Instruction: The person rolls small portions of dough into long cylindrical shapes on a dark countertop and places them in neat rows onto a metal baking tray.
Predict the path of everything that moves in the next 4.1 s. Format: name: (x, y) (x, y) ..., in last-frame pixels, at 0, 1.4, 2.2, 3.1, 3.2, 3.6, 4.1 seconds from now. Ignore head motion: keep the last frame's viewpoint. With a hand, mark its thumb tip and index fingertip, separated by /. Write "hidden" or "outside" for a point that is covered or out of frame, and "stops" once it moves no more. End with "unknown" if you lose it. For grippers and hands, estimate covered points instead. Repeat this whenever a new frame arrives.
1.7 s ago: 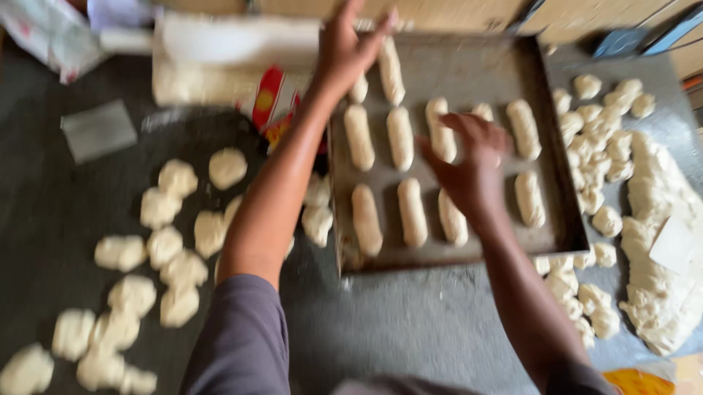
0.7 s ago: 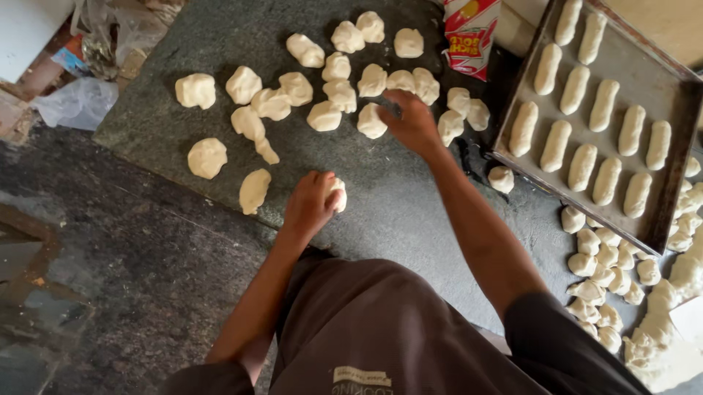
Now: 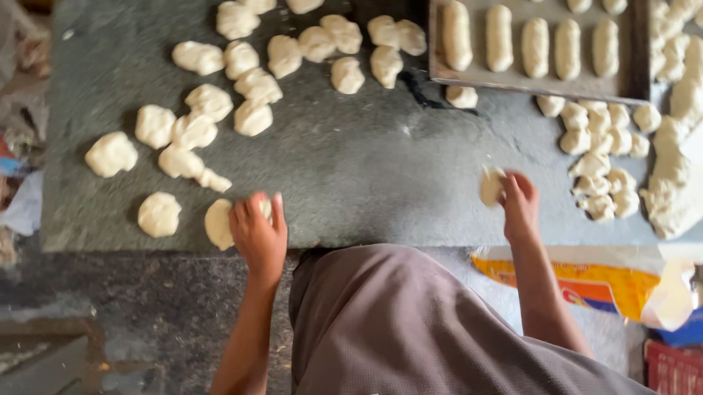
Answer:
dough portion shaped into a roll: (261, 208) (356, 174) (490, 174) (328, 136) (316, 137) (333, 151) (364, 177)
dough portion shaped into a roll: (492, 187) (535, 194) (535, 194) (462, 170) (487, 152) (469, 164) (459, 186)
left hand: (293, 198)/(276, 197) (361, 161)/(353, 161) (488, 160)/(487, 151) (341, 129)/(334, 135) (332, 125)/(326, 133) (349, 141)/(347, 142) (374, 151)/(368, 152)
right hand: (495, 180)/(487, 180) (589, 162)/(598, 157) (607, 156)/(598, 133) (453, 165)/(463, 161) (466, 155)/(473, 156) (448, 168)/(452, 166) (446, 164)/(452, 160)

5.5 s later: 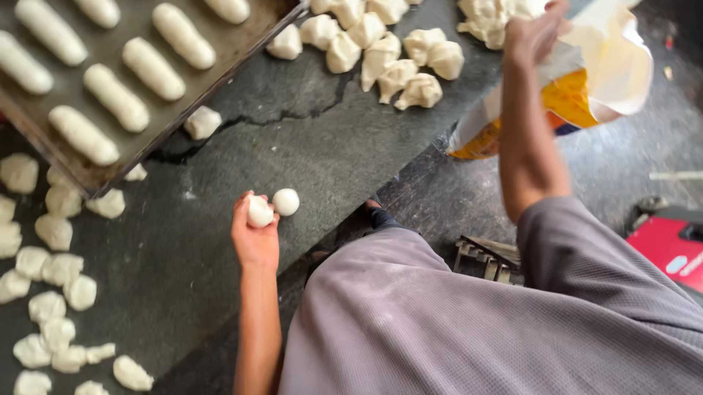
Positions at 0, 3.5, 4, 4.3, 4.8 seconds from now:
dough portion shaped into a roll: (258, 212) (207, 272) (234, 317) (223, 277) (229, 307)
dough portion shaped into a roll: (286, 201) (286, 205) (312, 216) (272, 212) (298, 231)
left hand: (245, 210)/(249, 203) (217, 233)/(193, 218) (243, 301)/(222, 281) (194, 221)/(167, 212) (247, 311)/(229, 292)

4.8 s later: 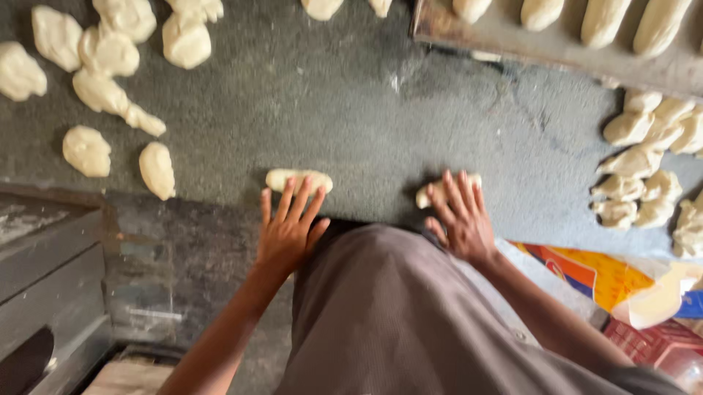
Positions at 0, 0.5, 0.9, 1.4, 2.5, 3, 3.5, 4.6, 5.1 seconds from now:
dough portion shaped into a roll: (299, 181) (323, 66) (318, 68) (304, 88) outside outside outside outside hidden
dough portion shaped into a roll: (448, 190) (406, 84) (403, 89) outside outside stops
left hand: (330, 208)/(325, 174) outside (305, 75)/(302, 41) (317, 88)/(299, 37) outside outside outside outside (212, 3)/outside
right hand: (419, 211)/(423, 172) outside (427, 107)/(425, 74) outside (674, 57)/(692, 34) outside outside outside (630, 97)/(614, 107)

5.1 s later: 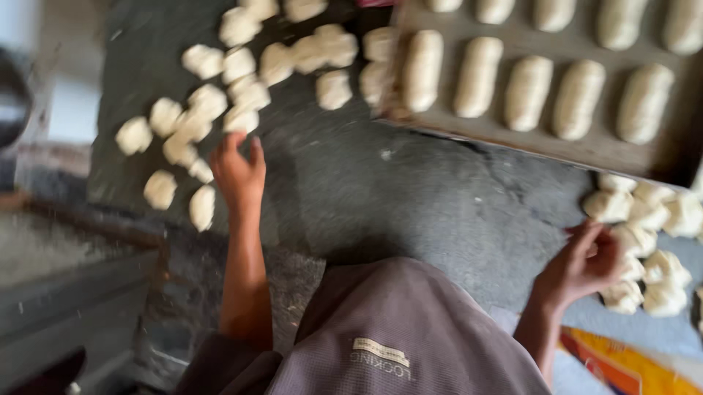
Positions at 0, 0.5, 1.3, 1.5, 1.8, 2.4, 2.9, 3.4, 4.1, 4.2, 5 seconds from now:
oblong dough portion: (202, 207) (213, 199) (213, 213) (232, 209) (332, 198) (315, 188) (349, 195) (452, 223) (422, 233) (401, 231) (528, 262)
rounded dough portion: (242, 121) (242, 121) (286, 193) (444, 213) (481, 252) (510, 246) (525, 283) (525, 283) (502, 263) (494, 263) hidden
left hand: (261, 135)/(247, 127) (234, 191)/(219, 187) (235, 202)/(230, 191) (258, 199)/(250, 194) (344, 186)/(332, 186) (321, 166)/(314, 175) (353, 179)/(343, 178) (440, 210)/(441, 192) (417, 212)/(414, 195) (394, 210)/(388, 190) (521, 247)/(513, 227)
right hand: (594, 217)/(584, 224) (285, 157)/(279, 143) (309, 182)/(300, 172) (460, 211)/(457, 202) (479, 228)/(489, 233) (469, 228)/(480, 226) (608, 259)/(629, 260) (697, 294)/outside (481, 274)/(499, 248) (478, 278)/(486, 265) outside

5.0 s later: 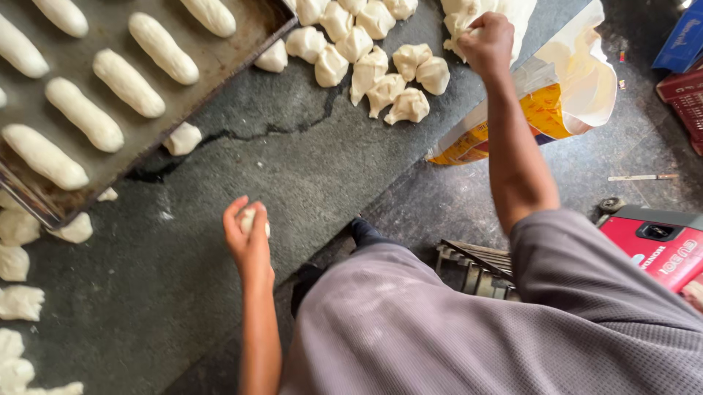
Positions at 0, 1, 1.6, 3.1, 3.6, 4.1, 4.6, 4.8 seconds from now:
oblong dough portion: (253, 223) (127, 326) (170, 305) (154, 305) (198, 311) (268, 260) (230, 241) (163, 310)
rounded dough portion: hidden (320, 174) (288, 219) (321, 198) (330, 210) (330, 210) (330, 210) (310, 216)
left hand: (260, 208)/(247, 199) (140, 308)/(135, 317) (192, 293)/(170, 293) (161, 287)/(156, 294) (218, 292)/(178, 289) (261, 254)/(250, 239) (206, 232)/(206, 221) (164, 302)/(151, 299)
right hand: (467, 37)/(470, 30) (300, 189)/(302, 183) (283, 226)/(276, 214) (301, 196)/(304, 198) (411, 57)/(413, 53) (458, 9)/outside (282, 251)/(247, 213) (305, 225)/(298, 209)

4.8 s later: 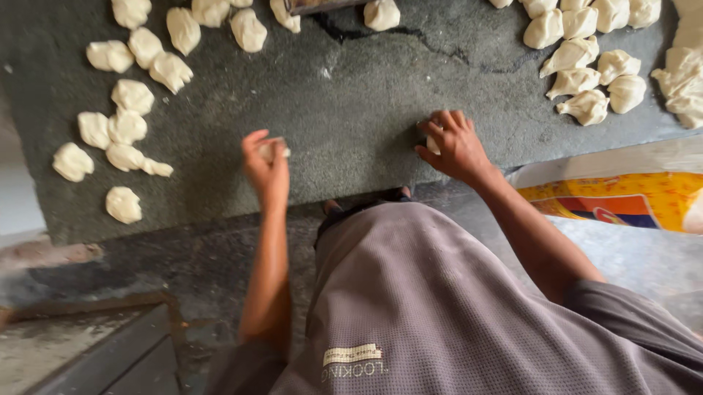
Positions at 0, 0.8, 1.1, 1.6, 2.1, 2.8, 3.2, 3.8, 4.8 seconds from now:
oblong dough portion: (271, 151) (294, 143) (303, 158) (320, 152) (330, 143) hidden hidden (301, 134) (281, 194)
rounded dough portion: (436, 142) (412, 137) (422, 152) (383, 150) (402, 133) hidden hidden (416, 114) (430, 162)
left hand: (277, 145)/(267, 137) (301, 133)/(297, 138) (308, 139)/(298, 145) (329, 155)/(330, 142) (314, 145)/(334, 117) (325, 135)/(299, 131) unknown
right hand: (426, 148)/(431, 129) (411, 128)/(413, 130) (409, 136)/(413, 134) (386, 160)/(378, 143) (421, 126)/(396, 113) (410, 146)/(419, 135) (395, 103)/(408, 68) (365, 83)/(382, 49) (407, 173)/(410, 141)

